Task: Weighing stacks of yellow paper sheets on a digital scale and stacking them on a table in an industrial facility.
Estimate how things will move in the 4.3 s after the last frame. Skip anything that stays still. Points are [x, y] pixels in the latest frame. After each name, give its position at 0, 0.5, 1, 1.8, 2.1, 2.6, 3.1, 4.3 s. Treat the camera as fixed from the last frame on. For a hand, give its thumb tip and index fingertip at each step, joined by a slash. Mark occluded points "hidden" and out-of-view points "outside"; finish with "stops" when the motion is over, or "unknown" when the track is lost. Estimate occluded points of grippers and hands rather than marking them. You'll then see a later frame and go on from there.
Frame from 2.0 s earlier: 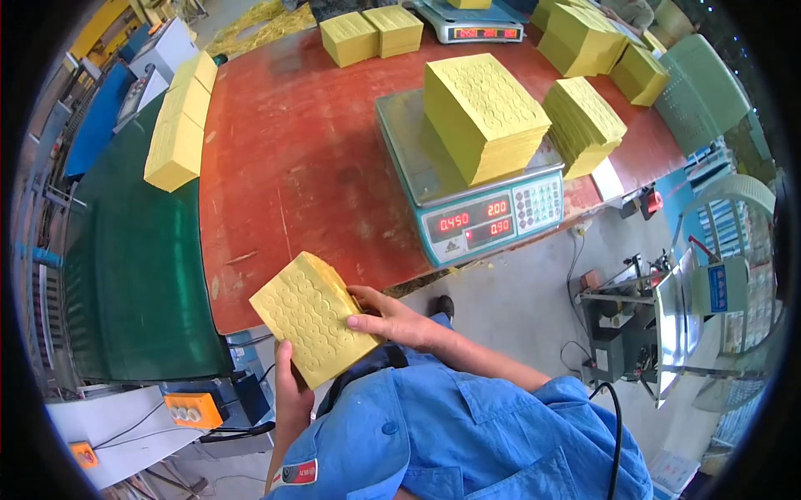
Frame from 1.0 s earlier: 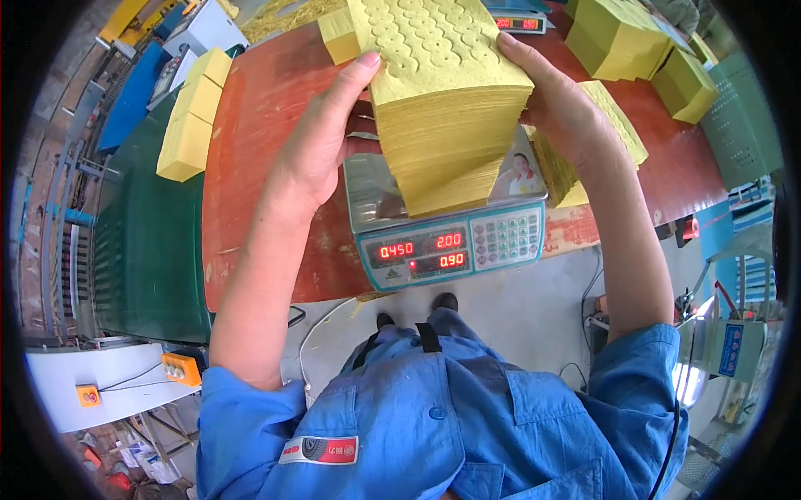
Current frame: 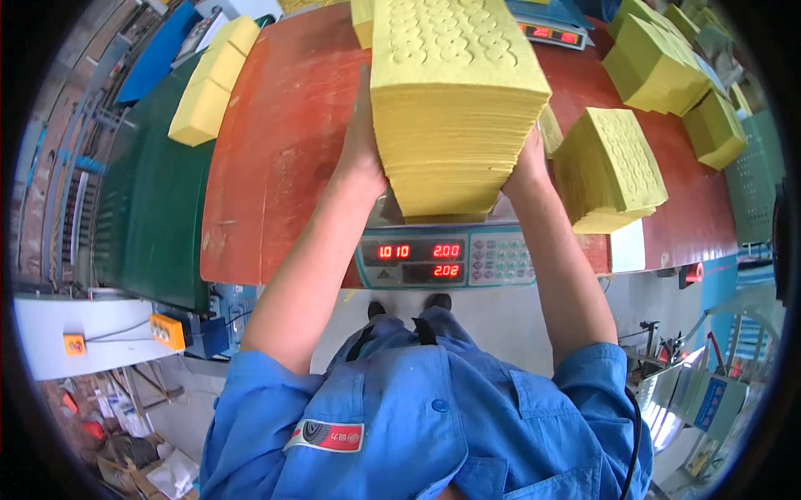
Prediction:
yellow paper stack: [453, 77] [442, 107] [442, 107] [442, 107] [442, 107] [442, 107] [424, 82] [443, 125]
yellow paper stack: [446, 185] [441, 188] [441, 188] [441, 188] [441, 188] [441, 188] [427, 188] [427, 224]
left hand: [368, 67]/[415, 69] [312, 127]/[354, 104] [297, 245]/[354, 240] [321, 262]/[361, 246] [277, 206]/[313, 181] [299, 72]/[332, 66] [384, 34]/[410, 46] [410, 90]/[428, 102]
right hand: [516, 82]/[478, 85] [566, 133]/[531, 101] [565, 299]/[532, 239] [605, 285]/[566, 237] [589, 258]/[550, 214] [571, 175]/[533, 142] [487, 91]/[472, 77] [486, 237]/[474, 223]

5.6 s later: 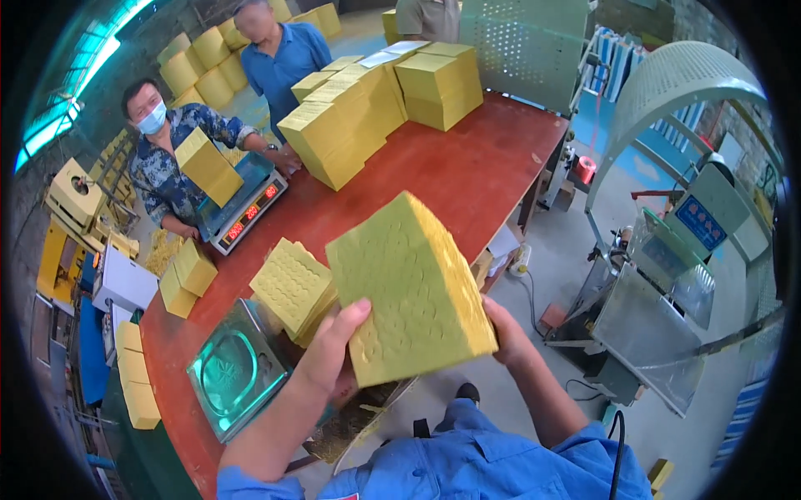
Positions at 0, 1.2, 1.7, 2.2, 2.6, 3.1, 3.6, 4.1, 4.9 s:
yellow paper stack: [407, 290] [434, 164] [430, 141] [409, 97] [409, 94] [407, 89] stops
yellow paper stack: hidden [482, 200] [470, 181] [436, 131] [436, 126] [434, 122] [415, 126] stops
left hand: [363, 304]/[387, 294] [433, 153]/[446, 127] [456, 149]/[432, 120] [426, 97]/[419, 87] [422, 96]/[421, 84] [422, 94]/[421, 80] [428, 156]/[417, 124] [309, 466]/[296, 454] outside
right hand: [484, 299]/[458, 298] [493, 170]/[490, 166] [459, 218]/[462, 218] [431, 159]/[441, 164] [427, 152]/[435, 156] [428, 150]/[429, 149] [442, 150]/[438, 120] [312, 427]/[286, 411] [161, 490]/[149, 482]

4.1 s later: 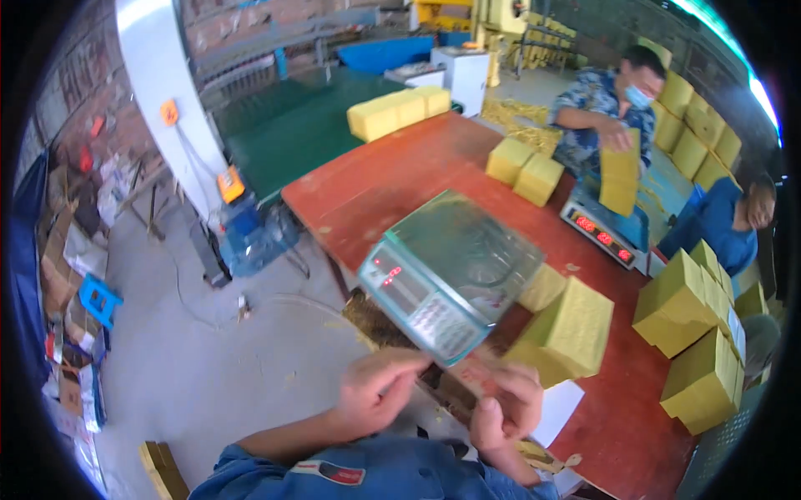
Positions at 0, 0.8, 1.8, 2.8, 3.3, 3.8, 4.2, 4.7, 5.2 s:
yellow paper stack: [373, 120] [373, 120] [383, 123] [353, 221] [352, 228] [336, 206] [460, 204] [472, 214] [471, 218]
left hand: [407, 372]/[424, 362] [279, 164]/[283, 152] [378, 114]/[384, 120] [342, 211]/[359, 210] [338, 230]/[357, 207] [314, 187]/[331, 195] [438, 190]/[465, 202] [417, 222]/[429, 239] [363, 120]/[377, 123]
right hand: [477, 398]/[495, 373] [300, 146]/[305, 132] [392, 117]/[408, 123] [352, 221]/[382, 238] [347, 268]/[347, 264] [320, 221]/[332, 209] [461, 199]/[472, 188] [476, 223]/[485, 207] [374, 137]/[381, 117]

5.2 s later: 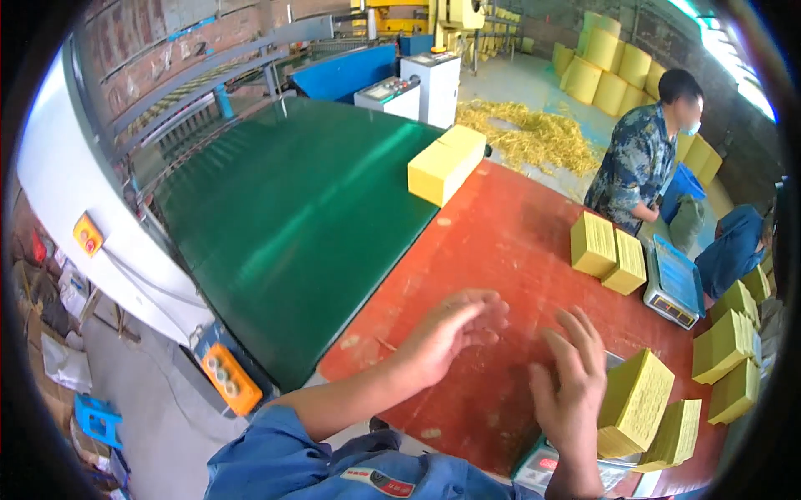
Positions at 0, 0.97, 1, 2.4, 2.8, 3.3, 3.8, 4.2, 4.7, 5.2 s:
yellow paper stack: [437, 174] [435, 173] [436, 176] [449, 411] [441, 429] [414, 425] [401, 421] [386, 438] [548, 469] [665, 364]
left hand: [476, 301]/[494, 297] [427, 174]/[427, 173] [428, 176]/[428, 175] [409, 424]/[404, 397] [409, 431]/[422, 433] [373, 421]/[388, 403] [368, 416]/[388, 405] [349, 426]/[370, 422] [496, 474]/[514, 428] [664, 328]/[646, 322]
right hand: [542, 370]/[551, 331] [449, 171]/[458, 168] [452, 174]/[461, 172] [460, 393]/[470, 397] [449, 419]/[463, 423] [431, 428]/[445, 432] [433, 438]/[435, 435] [418, 452]/[416, 444] [559, 486]/[560, 465] [671, 373]/[651, 370]

